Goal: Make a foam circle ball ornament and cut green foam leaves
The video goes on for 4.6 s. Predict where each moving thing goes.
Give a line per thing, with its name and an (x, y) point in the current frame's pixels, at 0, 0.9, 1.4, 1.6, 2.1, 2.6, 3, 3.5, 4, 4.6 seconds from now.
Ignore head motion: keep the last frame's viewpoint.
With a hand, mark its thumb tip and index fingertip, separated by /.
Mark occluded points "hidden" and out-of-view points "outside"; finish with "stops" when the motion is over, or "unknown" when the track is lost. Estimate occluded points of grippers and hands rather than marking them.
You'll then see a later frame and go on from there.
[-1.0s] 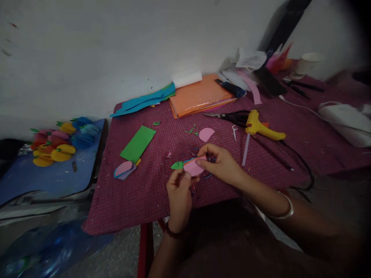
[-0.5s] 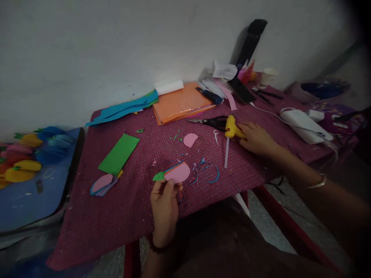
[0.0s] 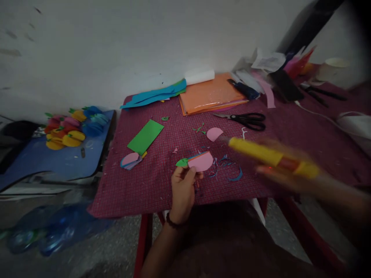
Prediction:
yellow hot glue gun: (274, 158) (241, 175) (223, 182) (231, 180) (225, 179) (230, 178) (265, 144) (269, 131) (273, 134) (273, 134)
pink foam half-circle: (214, 134) (214, 134) (214, 134) (214, 134) (214, 134) (214, 134) (214, 134) (214, 134) (212, 133) (212, 118)
right hand: (250, 166)/(248, 153) (232, 180)/(236, 176) (219, 186)/(224, 183) (227, 183)/(235, 184) (222, 183)/(226, 182) (228, 180)/(231, 181) (258, 151)/(263, 145) (263, 130)/(262, 127) (220, 133)/(214, 134) (215, 124)/(218, 127)

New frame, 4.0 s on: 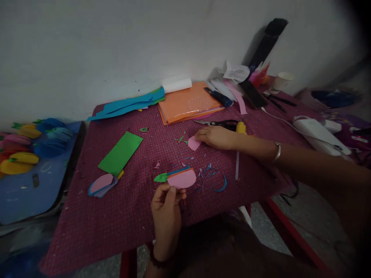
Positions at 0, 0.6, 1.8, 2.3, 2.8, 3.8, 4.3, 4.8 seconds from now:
pink foam half-circle: (194, 143) (193, 129) (209, 165) (193, 183) (186, 185) stops
right hand: (202, 142)/(196, 143) (196, 134)/(199, 137) (211, 165)/(213, 164) (203, 174)/(207, 181) (194, 177)/(201, 186) (192, 176)/(198, 180) (192, 176)/(201, 179) (193, 172)/(201, 172)

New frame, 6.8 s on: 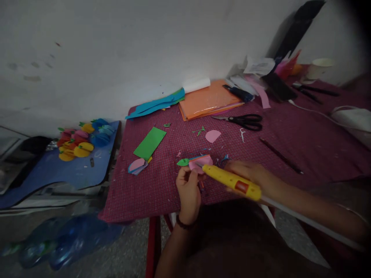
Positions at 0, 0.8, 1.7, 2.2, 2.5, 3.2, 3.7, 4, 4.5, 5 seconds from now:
yellow hot glue gun: (257, 144) (240, 176) (246, 166) (263, 128) (262, 124) stops
pink foam half-circle: (213, 136) (213, 136) (213, 136) (213, 136) (213, 136) (212, 134) (227, 157) (210, 170) (204, 169) (204, 166)

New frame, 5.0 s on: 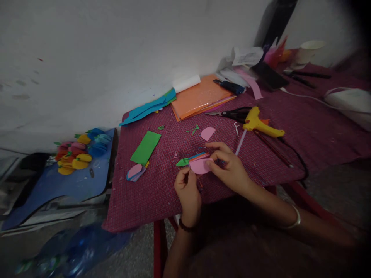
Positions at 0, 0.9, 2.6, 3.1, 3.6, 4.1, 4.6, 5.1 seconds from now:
yellow hot glue gun: (258, 123) (258, 123) (258, 123) (256, 122) (242, 145) (222, 177) (225, 181) (223, 176)
pink foam half-circle: (200, 166) (201, 165) (198, 164) (192, 162) (197, 163) (197, 161) (196, 160) (201, 160)
left hand: (193, 169)/(196, 169) (195, 170)/(195, 170) (191, 168)/(190, 170) (187, 167)/(186, 170) (192, 167)/(191, 171) (192, 169)/(193, 171) (191, 169)/(190, 171) (194, 169)/(196, 171)
right hand: (208, 162)/(211, 166) (207, 161)/(212, 164) (215, 135)/(212, 128) (260, 132)/(261, 120) unknown

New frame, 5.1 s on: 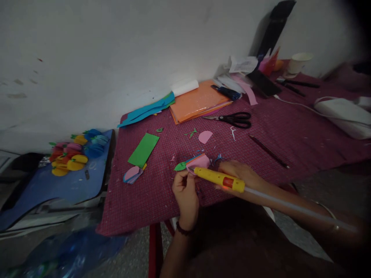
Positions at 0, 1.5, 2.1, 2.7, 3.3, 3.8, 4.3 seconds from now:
yellow hot glue gun: (219, 179) (267, 125) stops
pink foam half-circle: (205, 137) (200, 136) (211, 135) (198, 172) (198, 170) stops
right hand: (215, 184)/(222, 181) (208, 137)/(205, 139) (219, 132)/(221, 132) (208, 162)/(210, 165) (206, 162)/(210, 164) (204, 161)/(210, 162) (209, 152)/(208, 150)

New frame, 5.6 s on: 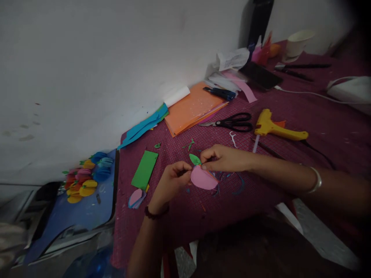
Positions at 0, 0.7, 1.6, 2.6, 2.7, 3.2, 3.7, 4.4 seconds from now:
layered foam ornament with green leaf: (202, 174) (197, 166) (198, 167) (200, 172) (196, 168) (184, 158) (186, 159) (189, 161)
pink foam half-circle: (203, 179) (199, 170) (200, 171) (202, 177) (198, 172) (187, 161) (190, 162) (193, 163)
left hand: (197, 172)/(195, 177) (190, 167)/(193, 164) (190, 166)/(194, 166) (195, 167)/(193, 171) (191, 165)/(189, 170) (180, 160)/(179, 162) (184, 162)/(182, 164) (186, 163)/(184, 164)
right hand: (201, 169)/(209, 171) (200, 160)/(205, 163) (201, 161)/(206, 165) (198, 163)/(205, 168) (199, 155)/(201, 161) (200, 159)/(204, 160) (202, 157)/(205, 158) (199, 158)/(200, 157)

